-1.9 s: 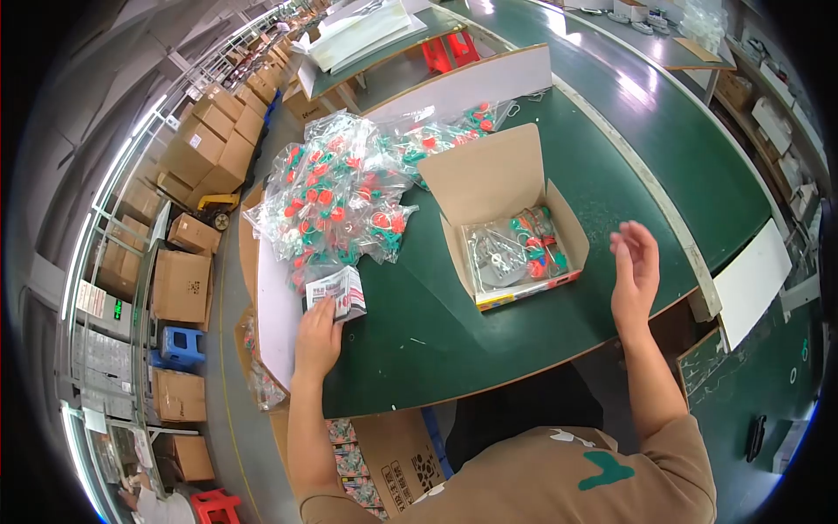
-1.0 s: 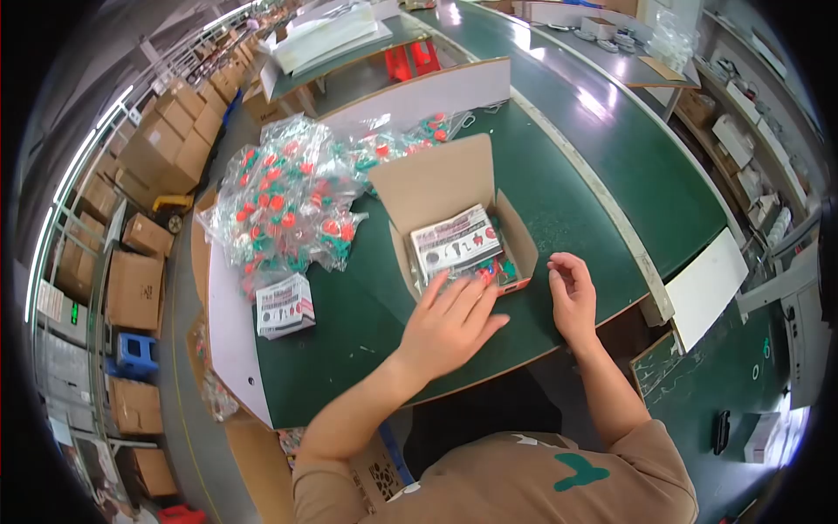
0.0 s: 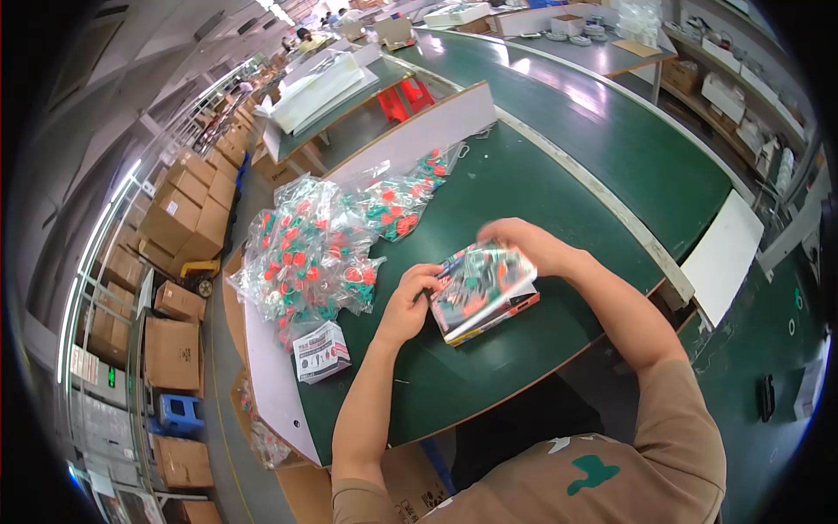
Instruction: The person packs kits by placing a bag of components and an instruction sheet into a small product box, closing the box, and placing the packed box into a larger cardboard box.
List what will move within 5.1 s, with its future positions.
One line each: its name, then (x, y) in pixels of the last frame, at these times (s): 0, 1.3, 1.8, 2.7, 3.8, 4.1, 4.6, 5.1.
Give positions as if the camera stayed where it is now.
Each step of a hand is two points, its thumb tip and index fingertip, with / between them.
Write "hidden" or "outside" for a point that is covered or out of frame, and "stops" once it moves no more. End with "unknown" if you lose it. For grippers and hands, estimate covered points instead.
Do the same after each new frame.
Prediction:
colorful printed product box: (483, 291) (467, 297) (468, 302) (439, 300) (328, 492) outside outside outside
left hand: (431, 297)/(440, 275) (462, 350)/(471, 333) (460, 359)/(475, 340) (448, 344)/(442, 323) (361, 478)/(339, 467) (348, 506)/(345, 503) outside outside
right hand: (506, 248)/(488, 226) (514, 329)/(494, 315) (521, 343)/(500, 327) (496, 256)/(490, 256) (373, 445)/(362, 416) (370, 462)/(347, 432) (416, 413)/(405, 409) (409, 414)/(400, 411)

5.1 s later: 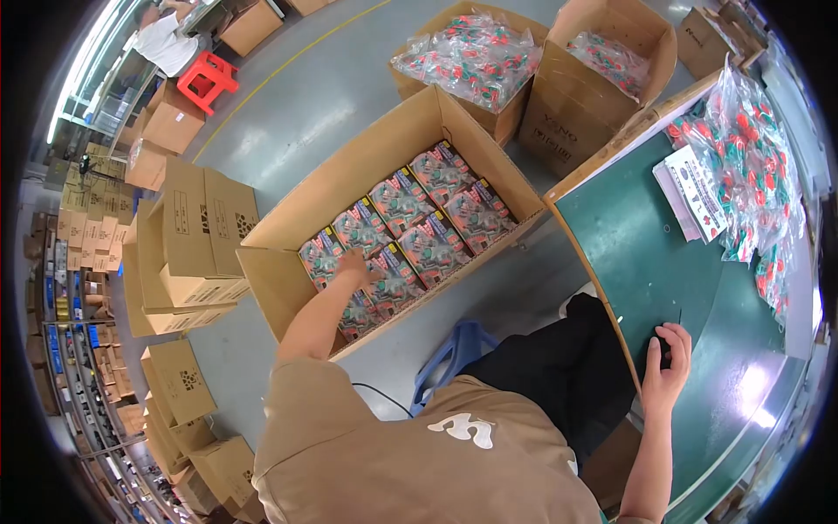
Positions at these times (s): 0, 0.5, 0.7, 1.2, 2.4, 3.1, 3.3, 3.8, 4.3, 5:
left hand: (383, 275)/(365, 256) (422, 254)/(409, 221) (432, 251)/(417, 226) (493, 228)/(498, 207) (718, 333)/(724, 324) (713, 324)/(714, 316) (711, 324)/(710, 317) (712, 326)/(712, 319) (708, 330)/(710, 322) (714, 341)/(720, 332)
right hand: (658, 344)/(660, 332) (658, 344)/(658, 336) (660, 342)/(659, 335) (666, 348)/(669, 341) (712, 377)/(705, 391) (705, 371)/(703, 389) (706, 369)/(704, 387) (708, 370)/(705, 389) (707, 371)/(705, 390) (711, 376)/(703, 389)

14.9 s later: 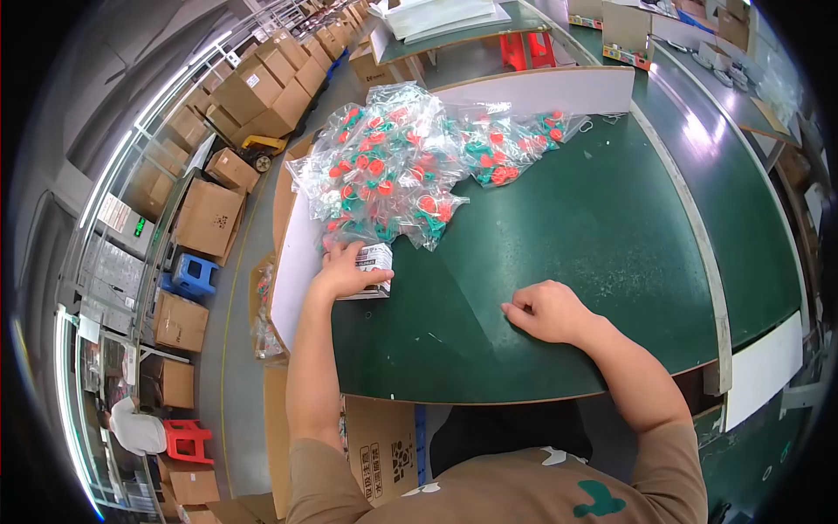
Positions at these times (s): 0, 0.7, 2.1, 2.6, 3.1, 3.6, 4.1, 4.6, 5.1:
stack of instruction sheets: (364, 270) (364, 276) (372, 306) (372, 308) (371, 308) (371, 309) (362, 308) stops
printed instruction sheet: hidden hidden hidden hidden hidden hidden (367, 306) (370, 313) (508, 272)
left hand: (384, 277)/(359, 249) (384, 278)/(365, 252) (396, 301)/(373, 281) (392, 303)/(375, 283) (387, 304)/(368, 277) (395, 304)/(366, 273) (383, 346)/(373, 322) (361, 348)/(361, 337) (496, 307)/(507, 295)
right hand: (512, 309)/(530, 318) (512, 310)/(532, 319) (510, 317)/(531, 323) (511, 317)/(532, 324) (511, 317)/(531, 323) (511, 317)/(531, 323) (510, 317)/(529, 324) (510, 318)/(531, 324) (527, 267)/(511, 270)

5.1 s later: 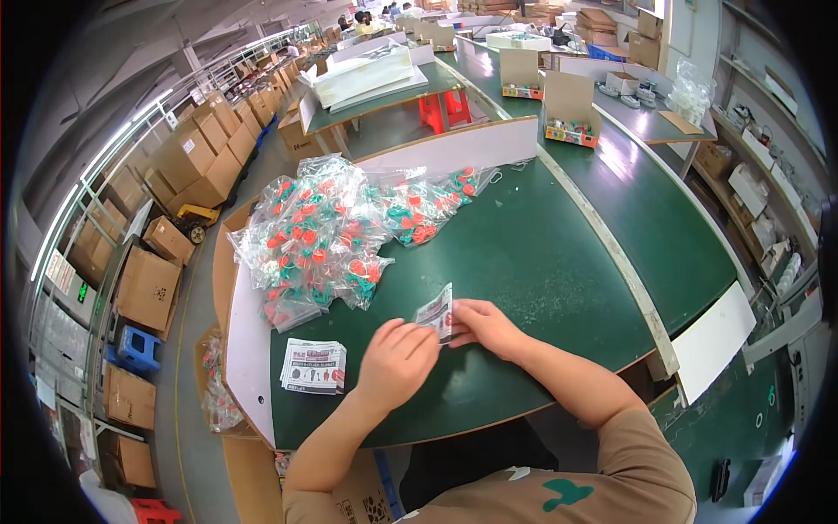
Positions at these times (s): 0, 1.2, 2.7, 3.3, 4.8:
printed instruction sheet: (435, 316) (446, 327) (434, 363) stops
colorful printed product box: (571, 121) (571, 121) (523, 290) (534, 297) (523, 300)
clear bag of red and green parts: hidden hidden (424, 221) (434, 285) (438, 286)
clear bag of red and green parts: hidden hidden (424, 217) (431, 275) (512, 293)
left hand: (428, 345)/(435, 333) (415, 332)/(416, 330) (416, 234)/(414, 222) (419, 272)/(405, 271) (427, 387)/(419, 360)
right hand: (451, 309)/(438, 314) (557, 198)/(560, 189) (543, 338)/(545, 330) (553, 340)/(550, 331) (534, 317)/(516, 295)

